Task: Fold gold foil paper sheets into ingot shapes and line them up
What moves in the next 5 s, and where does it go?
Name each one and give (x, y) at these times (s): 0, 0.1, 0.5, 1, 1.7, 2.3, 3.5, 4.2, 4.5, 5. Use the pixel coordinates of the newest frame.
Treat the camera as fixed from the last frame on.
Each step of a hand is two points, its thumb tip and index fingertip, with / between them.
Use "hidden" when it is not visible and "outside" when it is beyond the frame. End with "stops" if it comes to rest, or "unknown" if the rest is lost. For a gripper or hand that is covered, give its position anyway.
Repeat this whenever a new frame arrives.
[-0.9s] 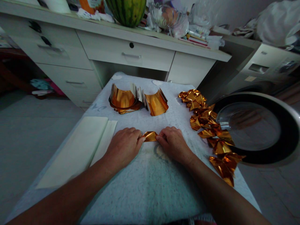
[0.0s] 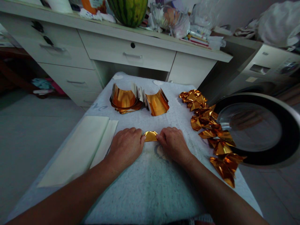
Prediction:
left hand: (144, 137)/(139, 140) (144, 137)/(139, 140) (141, 136)/(140, 138) (142, 137)/(146, 139) (140, 139)/(146, 137) (143, 138)/(146, 136) (140, 139)/(145, 137) (133, 140)/(146, 137) (142, 142)/(146, 138) (145, 141)/(147, 138)
right hand: (158, 135)/(161, 139) (157, 136)/(161, 139) (157, 135)/(162, 140) (159, 135)/(159, 136) (150, 138)/(154, 138) (147, 139)/(154, 136) (163, 138)/(161, 133) (164, 138)/(162, 134) (162, 140)/(160, 134) (159, 139)/(158, 138)

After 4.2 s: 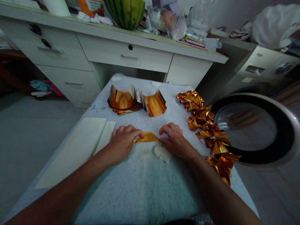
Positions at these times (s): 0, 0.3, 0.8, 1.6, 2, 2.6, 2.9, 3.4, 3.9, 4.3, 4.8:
left hand: (131, 140)/(143, 138) (139, 142)/(143, 138) (142, 141)/(145, 138) (143, 141)/(146, 139) (145, 139)/(146, 140) (142, 138)/(147, 139) (143, 138)/(148, 137) (145, 139)/(149, 138) (143, 138)/(148, 137) (144, 137)/(148, 140) (145, 137)/(149, 137)
right hand: (162, 139)/(160, 135) (159, 140)/(158, 134) (157, 140)/(155, 139) (157, 137)/(156, 140) (159, 139)/(156, 139) (158, 138)/(155, 140) (158, 139)/(156, 140) (159, 137)/(156, 138) stops

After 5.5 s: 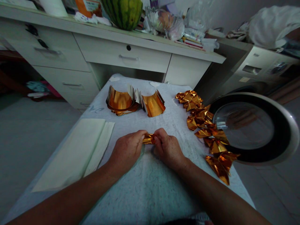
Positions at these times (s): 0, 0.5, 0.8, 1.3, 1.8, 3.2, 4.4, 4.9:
folded gold foil ingot: (149, 139) (148, 139) (149, 139) (150, 139) (149, 140) (160, 122) (194, 105) (193, 104)
left hand: (144, 137)/(148, 136) (144, 137)/(147, 135) (145, 138)/(149, 136) (146, 138)/(150, 138) (146, 136)/(150, 137) (140, 130)/(142, 126) (143, 134)/(143, 130) (143, 135)/(143, 130)
right hand: (156, 138)/(154, 138) (156, 138)/(153, 137) (157, 138)/(154, 136) (158, 137)/(155, 136) (156, 138)/(154, 137) (171, 130)/(168, 128) (204, 114)/(201, 111) (161, 131)/(158, 131)

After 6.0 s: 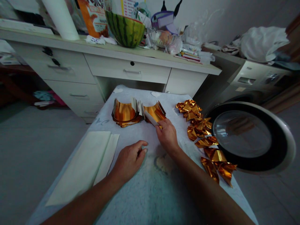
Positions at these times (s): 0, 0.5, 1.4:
gold foil paper sheet: (154, 114) (150, 134) (149, 147)
left hand: (145, 149)/(148, 147) (140, 147)/(133, 130) (143, 150)/(143, 149)
right hand: (157, 126)/(155, 127) (162, 150)/(155, 145) (159, 146)/(159, 152)

